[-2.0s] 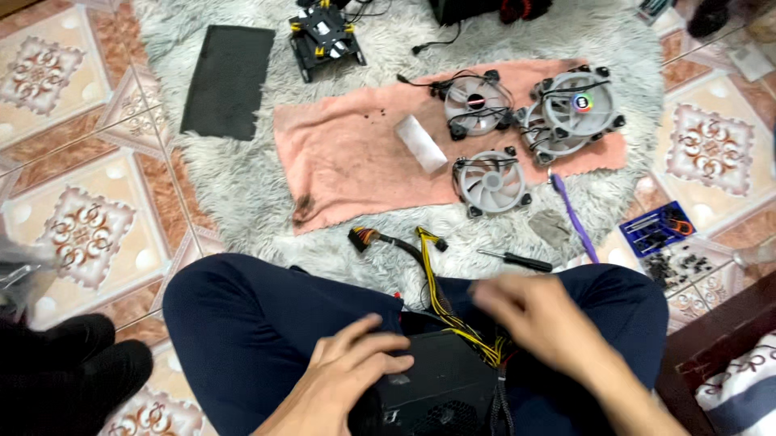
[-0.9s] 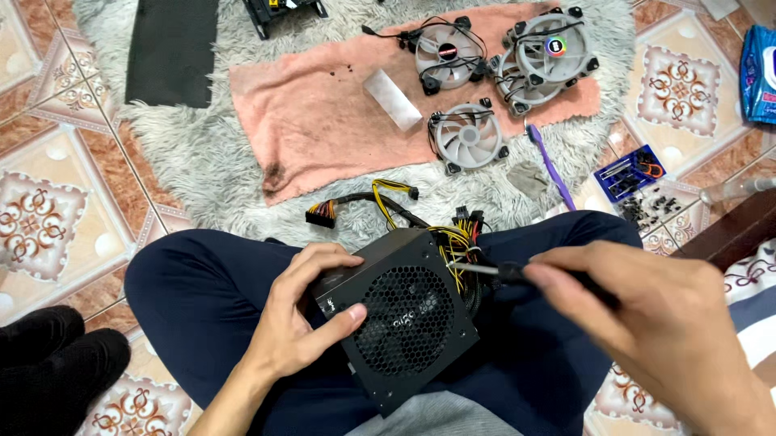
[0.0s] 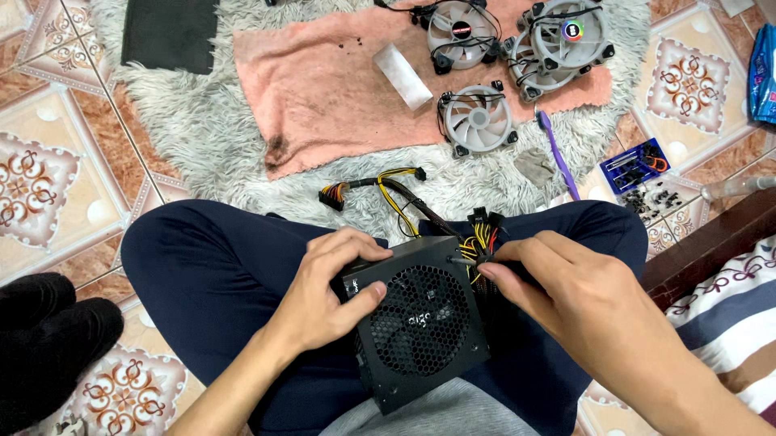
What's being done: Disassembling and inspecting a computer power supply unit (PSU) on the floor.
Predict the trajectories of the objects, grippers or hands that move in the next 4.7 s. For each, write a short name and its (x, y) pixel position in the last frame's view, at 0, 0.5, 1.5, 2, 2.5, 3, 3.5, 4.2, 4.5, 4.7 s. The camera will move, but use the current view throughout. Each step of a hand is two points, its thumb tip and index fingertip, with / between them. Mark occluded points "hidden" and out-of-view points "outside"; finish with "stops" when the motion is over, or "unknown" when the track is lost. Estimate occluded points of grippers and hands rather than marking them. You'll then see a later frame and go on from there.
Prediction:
black power supply unit with cables: (415, 322) (416, 321) (418, 331) (420, 332) (426, 337) (434, 344) (421, 334) (432, 321) (423, 329) (409, 315)
black-handled screwdriver: (483, 263) (467, 257) (462, 266) (464, 267) (563, 303) (566, 378) (499, 361) (513, 350) (521, 344) (524, 342)
left hand: (384, 288)/(388, 262) (377, 242)/(403, 251) (358, 240)/(375, 277) (380, 252)/(371, 276) (453, 276)/(460, 272) (467, 277)/(475, 269) (433, 237)/(430, 253) (422, 323)/(417, 263) (400, 325)/(402, 268) (379, 295)/(386, 243)
right hand: (486, 281)/(497, 265) (470, 270)/(495, 264) (488, 304)/(499, 298) (500, 278)/(488, 276) (544, 312)/(539, 298) (546, 381)/(537, 369) (487, 379)/(521, 394) unknown

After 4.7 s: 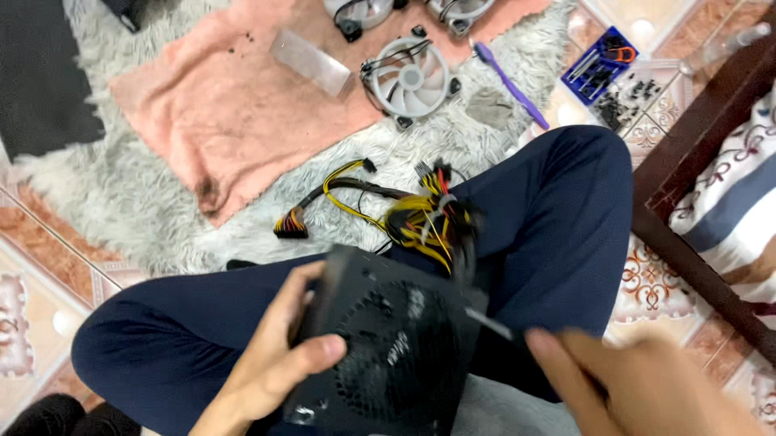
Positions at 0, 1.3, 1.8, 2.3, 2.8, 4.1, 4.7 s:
black power supply unit with cables: (386, 349) (174, 386) (380, 335) (427, 277) (438, 304) (440, 309) (440, 310)
black-handled screwdriver: (515, 337) (397, 128) (356, 64) (571, 231) (543, 256) (545, 259) (530, 261)
left hand: (341, 346)/(341, 272) outside/(173, 330) (298, 344)/(324, 267) (380, 285)/(363, 220) (410, 312)/(382, 244) (405, 308)/(394, 246) (403, 306)/(396, 241)
right hand: (532, 350)/(569, 384) (386, 139)/(390, 131) (356, 88)/(345, 64) (565, 244)/(539, 223) (550, 252)/(610, 274) (537, 248)/(557, 281) (531, 262)/(571, 273)

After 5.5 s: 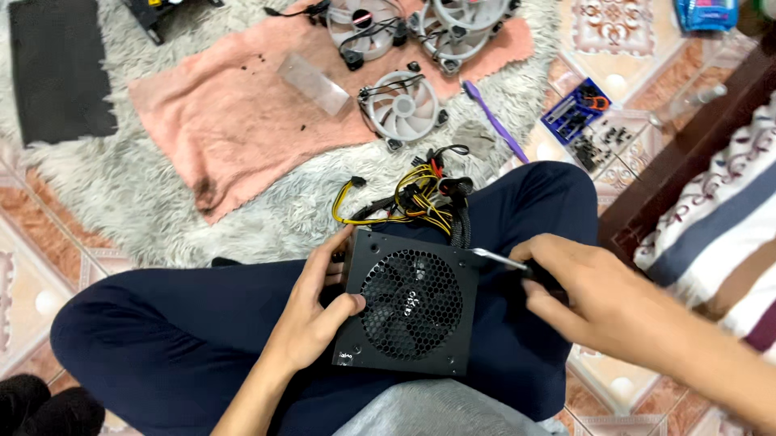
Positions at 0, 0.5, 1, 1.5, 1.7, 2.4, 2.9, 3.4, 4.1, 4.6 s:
black power supply unit with cables: (407, 303) (402, 302) (393, 308) (386, 305) (386, 312) (381, 314) (389, 303) (391, 306) (384, 308) (406, 313)
black-handled screwdriver: (524, 268) (482, 256) (324, 121) (398, 352) (384, 351) (360, 358) (366, 353) (373, 356) (364, 357) (509, 372)
left hand: (358, 301)/(353, 231) (348, 310)/(343, 261) (394, 391)/(333, 277) (391, 380)/(328, 280) (393, 392)/(329, 284) (375, 384)/(330, 292) (381, 376)/(337, 289) (389, 387)/(345, 290) (352, 375)/(358, 357) (337, 313)/(334, 311)
right hand: (521, 286)/(510, 270) (463, 268)/(465, 266) (318, 140)/(332, 142) (396, 376)/(391, 342) (386, 373)/(395, 349) (408, 394)/(421, 402) (409, 369)/(412, 384) (386, 384)/(404, 381) (393, 379)/(400, 363) (500, 389)/(489, 361)

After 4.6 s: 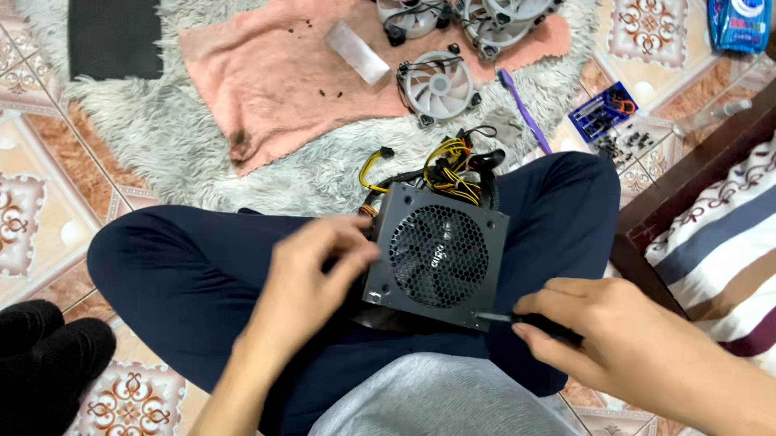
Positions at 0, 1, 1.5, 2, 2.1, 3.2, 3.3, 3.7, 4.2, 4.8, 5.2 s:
black power supply unit with cables: (436, 257) (438, 267) (458, 255) (463, 256) (464, 256) (468, 249) (469, 249) (454, 250) (454, 244) (476, 242) (491, 241)
black-handled screwdriver: (527, 321) (480, 335) (493, 320) (504, 324) (504, 325) (554, 274) (558, 249) (507, 253) (353, 90) (346, 110) (346, 110)
left hand: (371, 249)/(368, 248) (408, 208)/(397, 177) (428, 194)/(412, 170) (419, 235)/(398, 211) (419, 239)/(398, 211) (501, 298)/(474, 273) (497, 285)/(474, 262) (442, 274)/(401, 221) (441, 304)/(387, 229) (449, 292)/(426, 223) (464, 295)/(466, 251)
right hand: (518, 334)/(508, 312) (497, 363)/(491, 341) (513, 357)/(522, 358) (512, 356)/(529, 354) (528, 364)/(511, 348) (562, 291)/(550, 260) (554, 271)/(556, 239) (493, 255)/(493, 247) (335, 99)/(356, 84) (501, 237)/(514, 189) (496, 286)/(486, 195)

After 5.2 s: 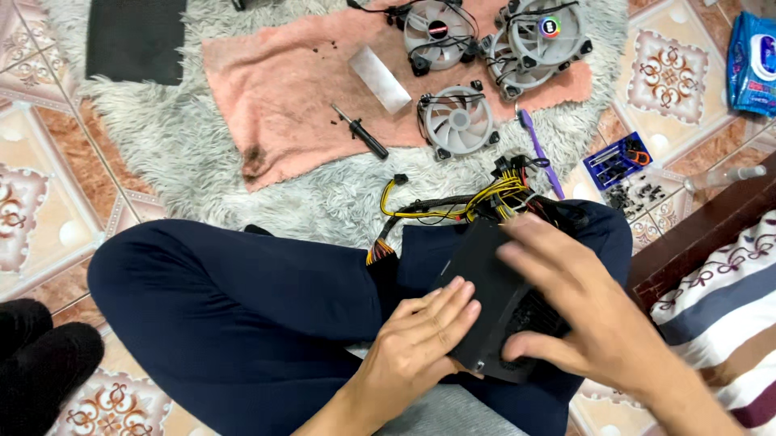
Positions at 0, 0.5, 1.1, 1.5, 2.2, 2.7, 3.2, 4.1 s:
black power supply unit with cables: (503, 300) (489, 286) (519, 304) (503, 304) (498, 261) (492, 298) (506, 317) (510, 317)
thin silver precision screwdriver: hidden hidden (533, 97) (533, 97) (520, 113) (645, 142) (554, 212) (557, 206)
left hand: (469, 349)/(477, 307) (464, 218)/(491, 221) (487, 224)/(508, 234) (470, 226)/(492, 240) (451, 218)/(480, 204) (466, 249)/(493, 217) (471, 262)/(501, 229) (478, 278)/(508, 234)
right hand: (505, 349)/(503, 254) (443, 356)/(443, 286) (477, 334)/(474, 307) (565, 145)/(562, 147) (523, 114)/(525, 115) (647, 142)/(645, 144) (564, 207)/(571, 212) (572, 188)/(577, 200)

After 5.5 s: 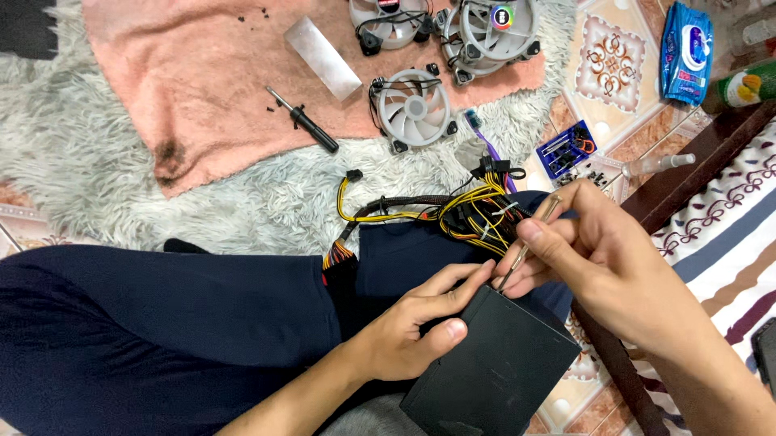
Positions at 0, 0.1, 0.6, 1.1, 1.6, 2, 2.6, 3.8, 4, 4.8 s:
black power supply unit with cables: (491, 363) (490, 362) (493, 358) (496, 369) (482, 355) (489, 341) (530, 390) (531, 384) (541, 386) (469, 311)
thin silver precision screwdriver: (529, 242) (531, 245) (536, 220) (509, 273) (476, 364) (500, 354) (490, 294) (513, 291) (497, 296) (558, 191)
left hand: (461, 323)/(490, 271) (461, 322)/(490, 269) (448, 291)/(488, 258) (463, 296)/(495, 249) (454, 288)/(486, 240) (447, 282)/(479, 235) (479, 357)/(522, 301) (491, 373)/(525, 284) (497, 373)/(512, 322) (428, 302)/(449, 234)
right hand: (526, 228)/(534, 236) (530, 233)/(541, 241) (543, 202)/(549, 210) (502, 281)/(507, 275) (506, 378)/(485, 358) (506, 340)/(524, 354) (496, 314)/(506, 310) (504, 293)/(502, 283) (486, 300)/(487, 294) (556, 214)/(524, 190)

